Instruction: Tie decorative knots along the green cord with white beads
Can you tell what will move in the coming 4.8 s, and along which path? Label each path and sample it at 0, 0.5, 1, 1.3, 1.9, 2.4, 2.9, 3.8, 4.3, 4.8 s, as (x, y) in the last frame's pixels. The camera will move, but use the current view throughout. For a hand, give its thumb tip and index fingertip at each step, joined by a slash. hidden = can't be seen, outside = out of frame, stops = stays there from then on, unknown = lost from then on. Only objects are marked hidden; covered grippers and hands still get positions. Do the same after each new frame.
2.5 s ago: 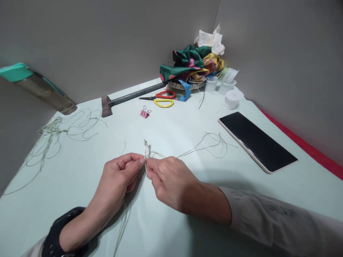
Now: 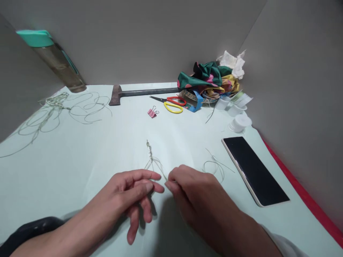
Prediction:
knotted green cord with white beads: (151, 157) (149, 158) (149, 158) (149, 158) (151, 156) (154, 158) (154, 159) (156, 157) (156, 157) (159, 162)
left hand: (160, 176)/(163, 183) (159, 166)/(161, 176) (157, 170)/(160, 186) (157, 170)/(157, 192) (164, 185)/(161, 212) (161, 170)/(158, 169) (166, 183)/(164, 182) (162, 183)/(155, 196) (159, 163)/(152, 173) (166, 156)/(159, 164)
right hand: (177, 182)/(178, 199) (151, 252)/(165, 252) (172, 169)/(167, 178) (167, 166)/(163, 169) (153, 175)/(156, 179) (157, 175)/(160, 174) (157, 177)/(160, 174) (154, 175)/(162, 173) (167, 173)/(165, 177) (171, 171)/(165, 177)

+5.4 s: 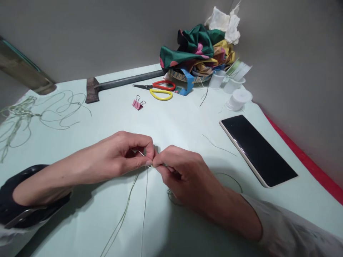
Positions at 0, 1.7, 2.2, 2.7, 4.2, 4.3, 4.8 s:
knotted green cord with white beads: (150, 164) (144, 153) (147, 156) (148, 157) (150, 165) (150, 164) (149, 157)
right hand: (163, 167)/(155, 176) (163, 169)/(157, 177) (163, 169)/(158, 176) (164, 171)/(158, 177) (163, 169)/(163, 177) (163, 168)/(162, 177) (162, 169)/(159, 178)

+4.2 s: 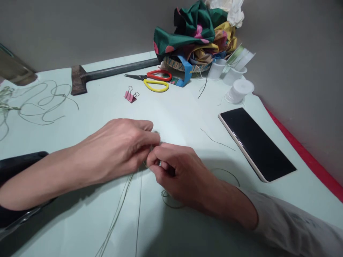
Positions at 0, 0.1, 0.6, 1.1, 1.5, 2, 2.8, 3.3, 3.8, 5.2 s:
knotted green cord with white beads: (144, 163) (143, 161) (142, 154) (140, 153) (135, 153) (135, 151) (134, 154) stops
left hand: (154, 147)/(144, 160) (154, 144)/(145, 159) (148, 142)/(148, 162) unknown
right hand: (158, 166)/(157, 175) (158, 166)/(156, 175) (157, 166)/(153, 176) (157, 168)/(153, 178) (153, 171)/(149, 181) (154, 172)/(151, 183) (146, 181)/(144, 183) (151, 181)/(148, 184) (156, 184)/(150, 189) (168, 178)/(169, 179)

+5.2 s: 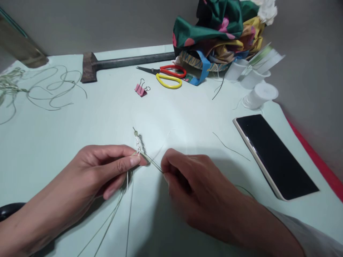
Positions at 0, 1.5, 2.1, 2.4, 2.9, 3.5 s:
knotted green cord with white beads: (139, 149) (131, 153) (133, 150) (134, 150) (133, 150) (141, 151)

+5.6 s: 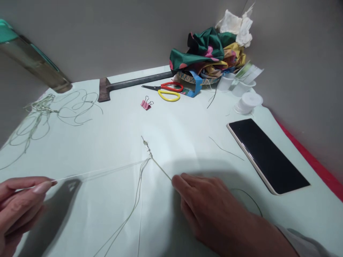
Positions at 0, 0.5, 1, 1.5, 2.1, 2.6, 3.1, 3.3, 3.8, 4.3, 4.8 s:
right hand: (195, 208)/(183, 206) (197, 205)/(183, 206) (184, 196)/(187, 196) (181, 198)/(183, 200) (153, 164)/(148, 165) (153, 161)/(156, 167) (154, 160)/(157, 165) (156, 161)/(155, 165) (154, 161)/(160, 165) (152, 159)/(151, 164) (153, 158)/(152, 165)

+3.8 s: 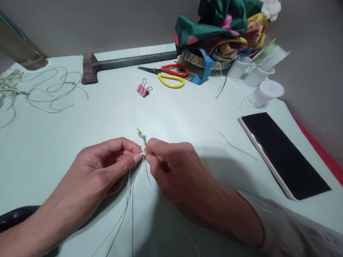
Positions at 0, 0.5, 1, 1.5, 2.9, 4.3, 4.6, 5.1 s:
left hand: (145, 152)/(139, 160) (143, 150)/(141, 151) unknown
right hand: (153, 160)/(161, 166) (150, 157)/(149, 165) (152, 157)/(150, 165) (154, 157)/(153, 165) (154, 153)/(155, 164) (162, 153)/(159, 152) (182, 241)/(167, 230) outside

